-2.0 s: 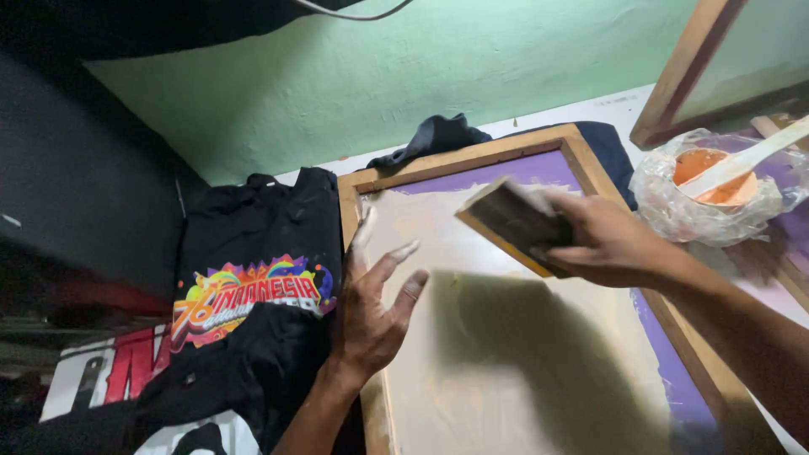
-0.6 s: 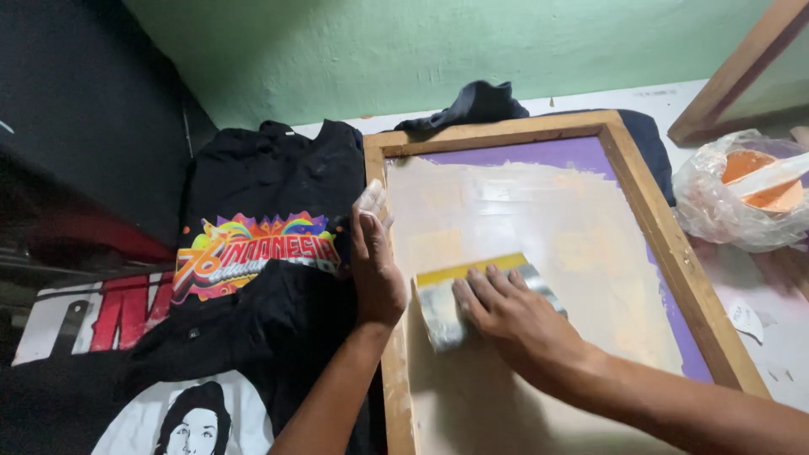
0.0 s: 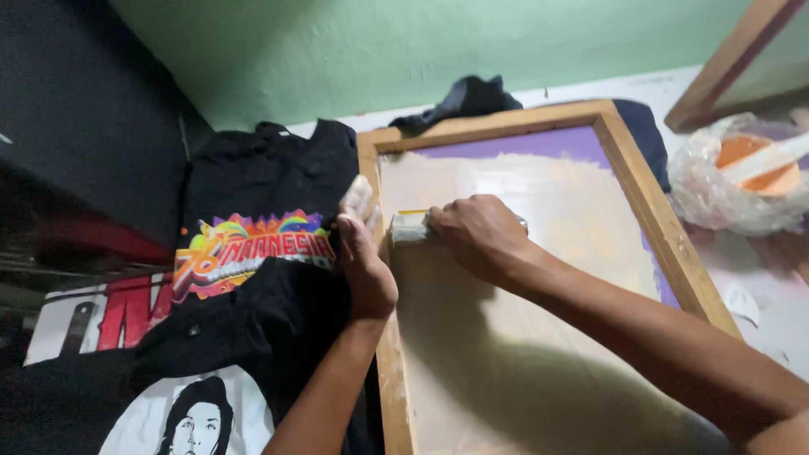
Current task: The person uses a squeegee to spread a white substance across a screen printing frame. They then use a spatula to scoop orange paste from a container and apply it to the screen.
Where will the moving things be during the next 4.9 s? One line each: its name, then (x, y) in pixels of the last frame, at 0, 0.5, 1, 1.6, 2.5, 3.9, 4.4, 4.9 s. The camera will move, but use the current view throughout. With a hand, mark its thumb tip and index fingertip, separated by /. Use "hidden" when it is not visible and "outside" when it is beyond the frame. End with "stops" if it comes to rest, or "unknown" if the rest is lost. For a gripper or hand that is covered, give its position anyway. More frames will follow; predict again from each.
metal squeegee with yellow blade: (455, 226) (548, 321) (511, 221) (510, 302) (505, 366) (521, 318) (536, 183) (587, 341)
left hand: (346, 218)/(353, 190) (363, 213)/(364, 189) (479, 265)/(496, 186) (487, 315)/(499, 290) (512, 372)/(482, 368) (509, 326)/(510, 299) (519, 198)/(522, 155) (573, 335)/(578, 297)
right hand: (453, 228)/(445, 223) (541, 337)/(547, 328) (526, 238)/(507, 214) (550, 320)/(516, 281) (547, 371)/(537, 362) (549, 321)/(541, 319) (550, 192)/(556, 186) (608, 351)/(600, 345)

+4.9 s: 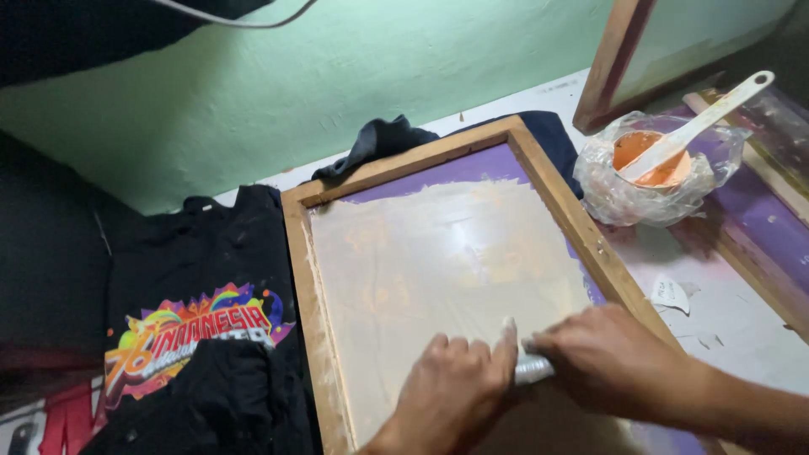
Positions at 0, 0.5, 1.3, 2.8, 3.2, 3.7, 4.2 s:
metal squeegee with yellow blade: (528, 367) (521, 297) (521, 257) (367, 238) (420, 408) (445, 205) (526, 390)
left hand: (510, 365)/(511, 324) (492, 297)/(501, 284) (490, 252)/(505, 244) (341, 260)/(353, 214) (400, 402)/(411, 385) (424, 224)/(421, 202) (484, 384)/(503, 343)
right hand: (553, 372)/(545, 367) (540, 304)/(543, 295) (537, 253)/(540, 250) (391, 239)/(405, 234) (466, 408)/(452, 400) (459, 215)/(463, 204) (553, 392)/(551, 389)

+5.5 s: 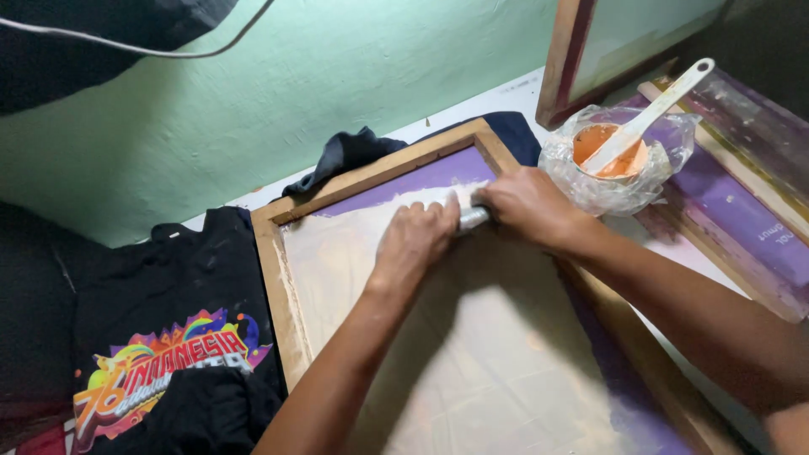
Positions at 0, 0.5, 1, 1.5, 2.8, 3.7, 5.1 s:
metal squeegee with yellow blade: (473, 219) (541, 343) (472, 348) (379, 245) (414, 450) (412, 368) (423, 321)
left hand: (443, 219)/(451, 203) (504, 350)/(513, 326) (437, 356)/(454, 319) (365, 266)/(359, 213) (391, 433)/(395, 414) (409, 419)/(383, 362) (403, 349)/(412, 319)
right hand: (495, 210)/(494, 210) (571, 359)/(557, 342) (496, 341)/(500, 348) (403, 241)/(408, 238) (450, 417)/(445, 413) (453, 365)/(413, 346) (474, 321)/(431, 296)

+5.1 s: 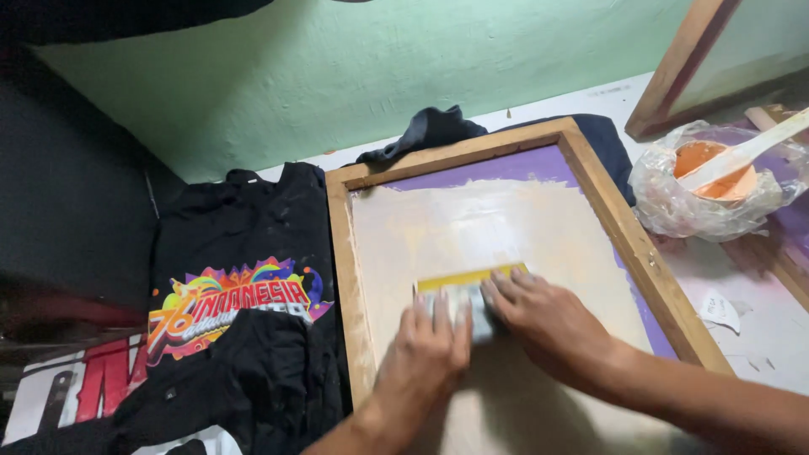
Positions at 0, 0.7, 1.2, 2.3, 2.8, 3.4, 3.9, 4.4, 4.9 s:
metal squeegee with yellow blade: (475, 307) (446, 228) (517, 297) (511, 208) (600, 364) (572, 324) (529, 223) (546, 386) (418, 225)
left hand: (453, 331)/(466, 303) (428, 246)/(425, 228) (478, 310)/(496, 264) (485, 211)/(493, 207) (563, 373)/(586, 340) (562, 348)/(564, 337) (492, 231)/(504, 207) (520, 376)/(526, 363) (394, 249)/(404, 215)
right hand: (525, 318)/(485, 285) (469, 232)/(473, 227) (540, 295)/(523, 290) (532, 212)/(532, 203) (618, 375)/(597, 361) (614, 337)/(579, 305) (564, 236)/(542, 225) (571, 387)/(570, 385) (444, 232)/(442, 226)

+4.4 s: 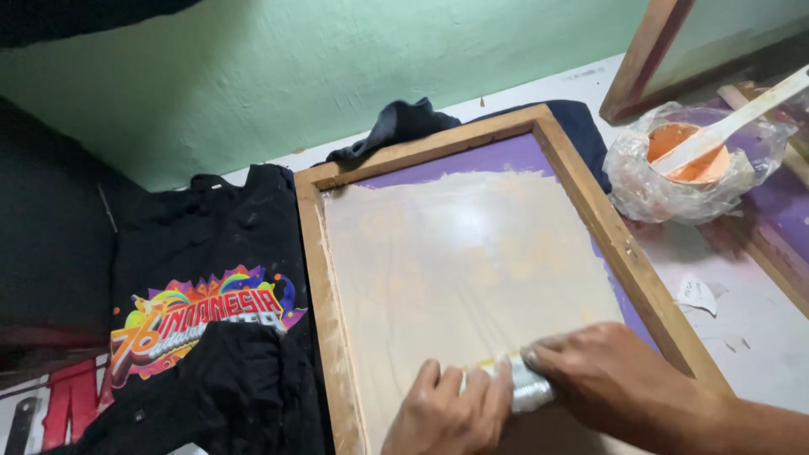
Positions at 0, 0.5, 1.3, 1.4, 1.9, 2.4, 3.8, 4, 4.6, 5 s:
metal squeegee with yellow blade: (527, 384) (393, 225) (395, 270) (395, 273) (428, 271) (499, 254) (521, 235) (521, 221) (457, 217) (379, 196)
left hand: (500, 378)/(505, 364) (370, 251)/(377, 216) (358, 266)/(354, 235) (360, 263)/(360, 244) (388, 234)/(392, 214) (509, 379)/(538, 358) (437, 337)/(420, 297) (428, 348)/(395, 347) (354, 285)/(339, 243) (327, 300)/(309, 256)
right hand: (554, 382)/(553, 381) (420, 230)/(418, 224) (411, 289)/(416, 261) (412, 294)/(418, 263) (424, 269)/(424, 251) (520, 251)/(500, 241) (537, 238)/(521, 208) (536, 235)/(533, 211) (455, 227)/(456, 220) (368, 221)/(383, 204)

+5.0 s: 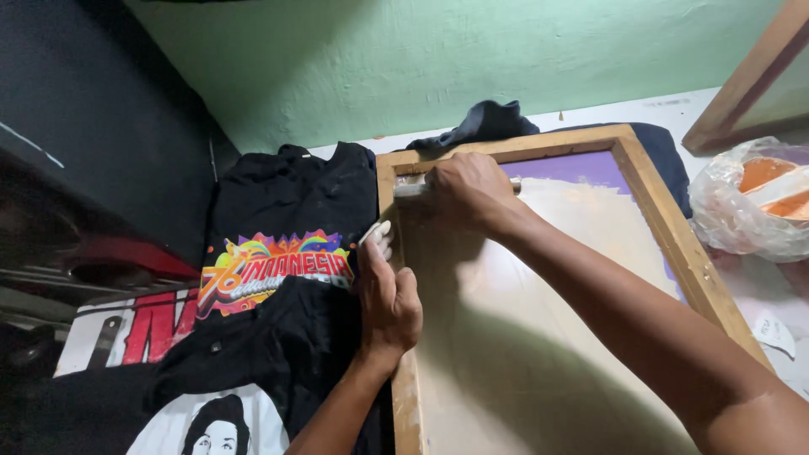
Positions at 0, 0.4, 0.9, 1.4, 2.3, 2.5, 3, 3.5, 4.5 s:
metal squeegee with yellow blade: (455, 188) (455, 207) (527, 405) (520, 247) (602, 310) (646, 396) (599, 223) (647, 341) (556, 319)
left hand: (398, 276)/(387, 232) (388, 253)/(381, 226) (366, 255)/(381, 228) (385, 251)/(384, 229) (400, 251)/(390, 230) (401, 254)/(388, 230) (401, 253)/(387, 231) (405, 254)/(391, 230) (407, 247)/(390, 224)
right hand: (441, 211)/(457, 197) (432, 219)/(449, 212) (507, 407)/(507, 413) (507, 255)/(517, 253) (600, 318)/(602, 321) (651, 401)/(624, 398) (596, 220)/(581, 219) (607, 358)/(620, 350) (536, 334)/(554, 329)

